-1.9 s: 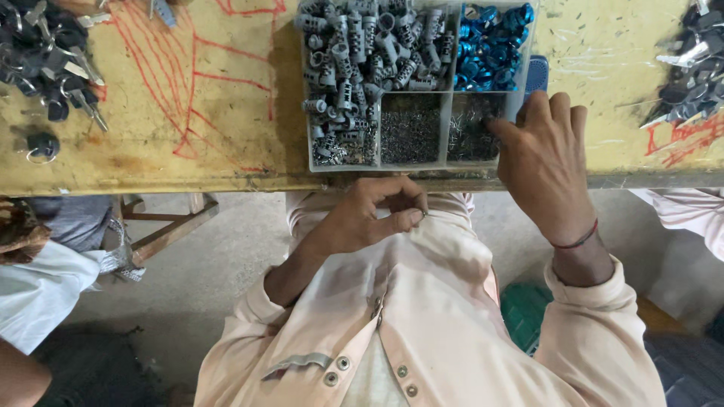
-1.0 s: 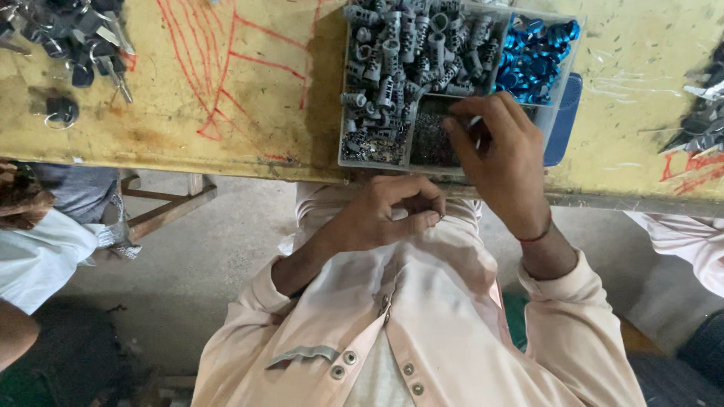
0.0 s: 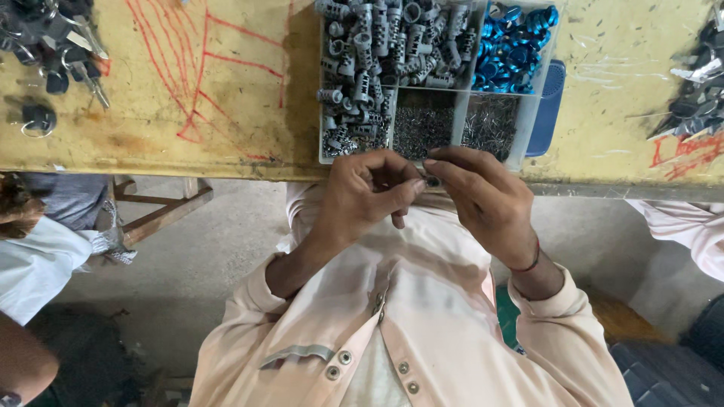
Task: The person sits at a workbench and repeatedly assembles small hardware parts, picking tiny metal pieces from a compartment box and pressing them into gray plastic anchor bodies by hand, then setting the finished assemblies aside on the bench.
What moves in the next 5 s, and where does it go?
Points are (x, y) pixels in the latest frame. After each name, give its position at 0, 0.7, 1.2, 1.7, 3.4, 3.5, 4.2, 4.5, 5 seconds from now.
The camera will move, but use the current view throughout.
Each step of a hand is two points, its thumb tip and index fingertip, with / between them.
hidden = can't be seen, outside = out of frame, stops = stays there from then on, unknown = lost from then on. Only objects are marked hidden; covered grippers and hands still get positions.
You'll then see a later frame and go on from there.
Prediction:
gray lock cylinder: (428, 175) (425, 179) (434, 194) (434, 181) (415, 162) (417, 164) (417, 164) (424, 167) (418, 162)
blue metal cap: hidden hidden (532, 93) (444, 178) (426, 165) (427, 167) (426, 167) (433, 168) (426, 162)
pair of black-headed keys on a ring: hidden hidden hidden hidden hidden hidden (622, 17) (597, 101) (656, 113)
left hand: (419, 185)/(416, 185) (426, 191)/(426, 170) (431, 201)/(435, 189) (423, 199)/(434, 185) (425, 174)/(435, 155) (425, 176)/(435, 160) (427, 177)/(437, 157) (434, 177)/(444, 160) (422, 172)/(439, 151)
right hand: (443, 177)/(434, 164) (436, 186)/(438, 155) (528, 94)/(534, 76) (461, 185)/(455, 167) unknown

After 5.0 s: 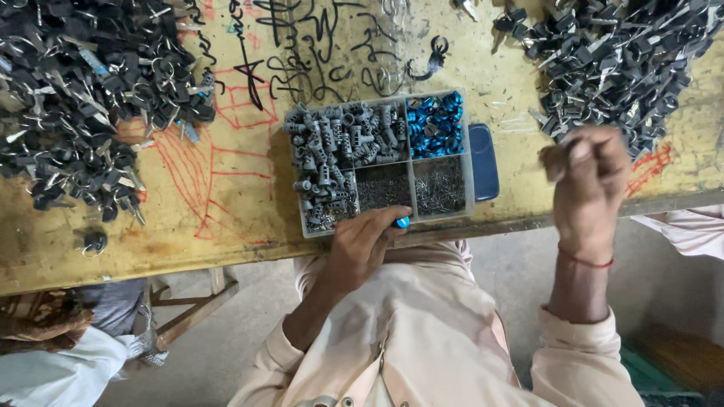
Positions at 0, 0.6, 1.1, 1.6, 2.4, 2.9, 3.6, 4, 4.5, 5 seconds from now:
gray lock cylinder: (395, 223) (401, 230) (456, 189) (521, 139) stops
blue metal cap: (402, 222) (408, 233) (462, 194) (526, 147) stops
pair of black-headed keys on a ring: (571, 147) (555, 145) (542, 143) (538, 162) stops
left hand: (397, 231)/(403, 211) (387, 250)/(399, 225) (349, 225)/(345, 217) (328, 231)/(338, 206) (342, 213)/(336, 207) (390, 213)/(392, 201) (387, 212)/(391, 206) (386, 211)/(392, 206) (396, 219)/(398, 213) (389, 218)/(391, 214)
right hand: (572, 146)/(565, 147) (423, 239)/(406, 200) (527, 170)/(559, 137) (393, 204)/(392, 198) (395, 195)/(396, 183) (405, 205)/(397, 205) (400, 208)/(394, 183) (401, 212)/(393, 195) (411, 214)/(405, 204) (453, 201)/(457, 186)

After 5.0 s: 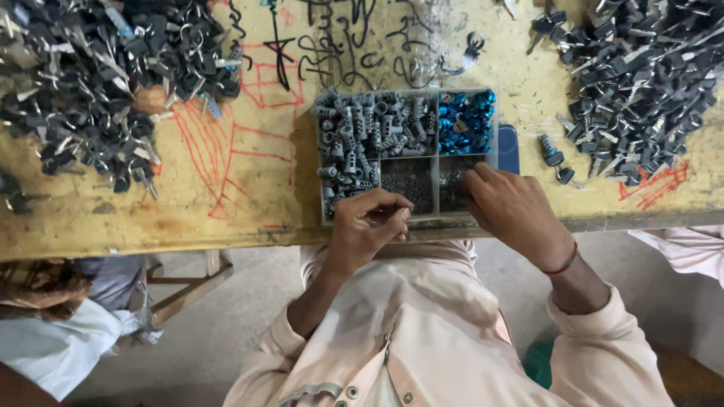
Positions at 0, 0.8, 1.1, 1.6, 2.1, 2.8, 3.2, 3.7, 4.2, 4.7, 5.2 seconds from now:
gray lock cylinder: hidden hidden hidden hidden hidden (436, 224) (427, 218) (418, 222) (419, 225) (429, 216) (427, 220)
blue metal cap: hidden hidden hidden hidden hidden hidden hidden hidden hidden (481, 175) (437, 220)
left hand: (405, 212)/(407, 208) (410, 212)/(411, 205) (404, 216)/(410, 209) (413, 231)/(417, 225) (413, 228)/(418, 228) (419, 224)/(416, 226) (418, 223)/(413, 228) (417, 224)/(410, 226) (419, 231)/(418, 217) (424, 229)/(428, 220) (423, 237)/(423, 228)
right hand: (469, 200)/(476, 186) (427, 217)/(431, 208) (423, 223)/(427, 214) (429, 232)/(431, 224) (430, 116)/(439, 110) (441, 220)/(437, 208) (438, 215)/(429, 203) (447, 230)/(428, 217) (467, 137)/(474, 130) (484, 182)/(478, 170) (449, 221)/(441, 211)

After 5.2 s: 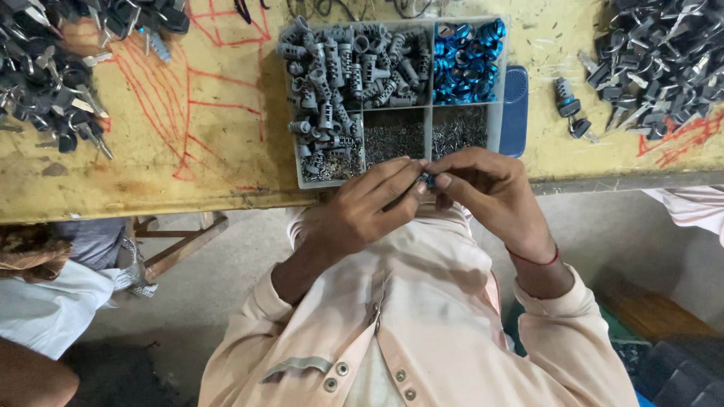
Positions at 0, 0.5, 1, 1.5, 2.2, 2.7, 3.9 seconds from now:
gray lock cylinder: (562, 89) (562, 89) (561, 168) (477, 137) (492, 28) hidden hidden
blue metal cap: (566, 99) (566, 99) (514, 122) (469, 143) (497, 9) hidden hidden
pair of black-headed keys on a ring: (575, 119) (575, 119) (588, 128) (457, 169) outside hidden hidden
left hand: (413, 199)/(412, 190) (410, 203)/(417, 179) (419, 194)/(424, 173) (405, 191)/(414, 170) (384, 208)/(385, 202) (338, 179)/(340, 174) (392, 161)/(397, 148)
right hand: (442, 181)/(434, 170) (418, 195)/(422, 161) (569, 144)/(594, 120) (444, 179)/(489, 169) (453, 133)/(515, 39) (409, 163)/(414, 152) (420, 149)/(407, 146)

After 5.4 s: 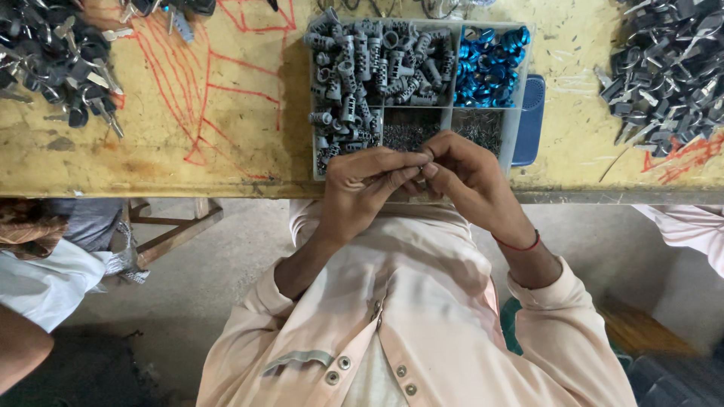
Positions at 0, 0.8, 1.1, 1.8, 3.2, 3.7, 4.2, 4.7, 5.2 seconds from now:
gray lock cylinder: hidden hidden hidden hidden (434, 170) (430, 182) (427, 177) stops
left hand: (412, 170)/(423, 157) (409, 175)/(409, 171) (410, 178)/(409, 173) (411, 184)/(418, 175) (417, 183)/(422, 181) (420, 185)/(416, 186) (419, 183)/(411, 183) stops
right hand: (428, 167)/(423, 163) (462, 159)/(469, 144) (473, 145)/(475, 139) (433, 187)/(437, 180) (437, 179)/(447, 151) (434, 184)/(432, 161) (434, 177)/(428, 159) (446, 185)/(427, 167) (443, 180)/(433, 167)

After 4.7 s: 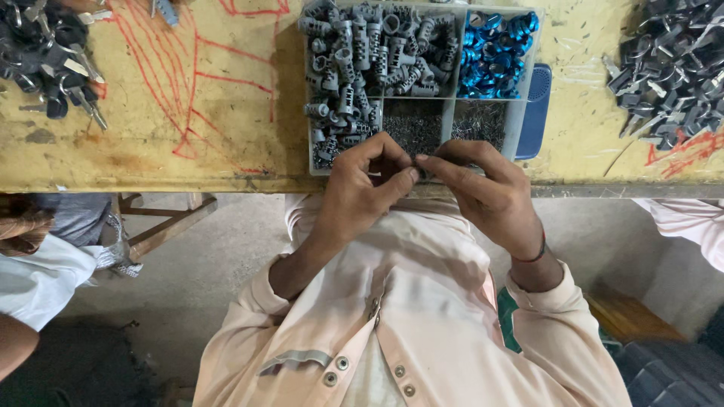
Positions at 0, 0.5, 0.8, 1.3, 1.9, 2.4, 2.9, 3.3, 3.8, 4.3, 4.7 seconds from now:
gray lock cylinder: (419, 171) (421, 171) (422, 175) (425, 173) (421, 179) (428, 194) (421, 174) (417, 178) (416, 179) hidden hidden
blue metal cap: hidden hidden hidden hidden (431, 177) (437, 197) (431, 173) (426, 181) (425, 183) (431, 188) hidden
left hand: (417, 173)/(405, 170) (418, 173)/(406, 173) (422, 183)/(424, 164) (418, 181)/(421, 169) (411, 196)/(416, 181) (423, 203)/(438, 181) (425, 177)/(437, 159) (413, 188)/(428, 168) (407, 194)/(425, 169) (413, 196)/(425, 178) (417, 204)/(428, 179)
right hand: (446, 178)/(427, 160) (444, 174)/(433, 160) (423, 184)/(427, 155) (499, 65)/(505, 61) (442, 179)/(446, 163) (465, 185)/(468, 160) (637, 90)/(634, 87) (470, 195)/(446, 164) (453, 187)/(435, 154) (440, 184)/(434, 145) (441, 198)/(427, 168)

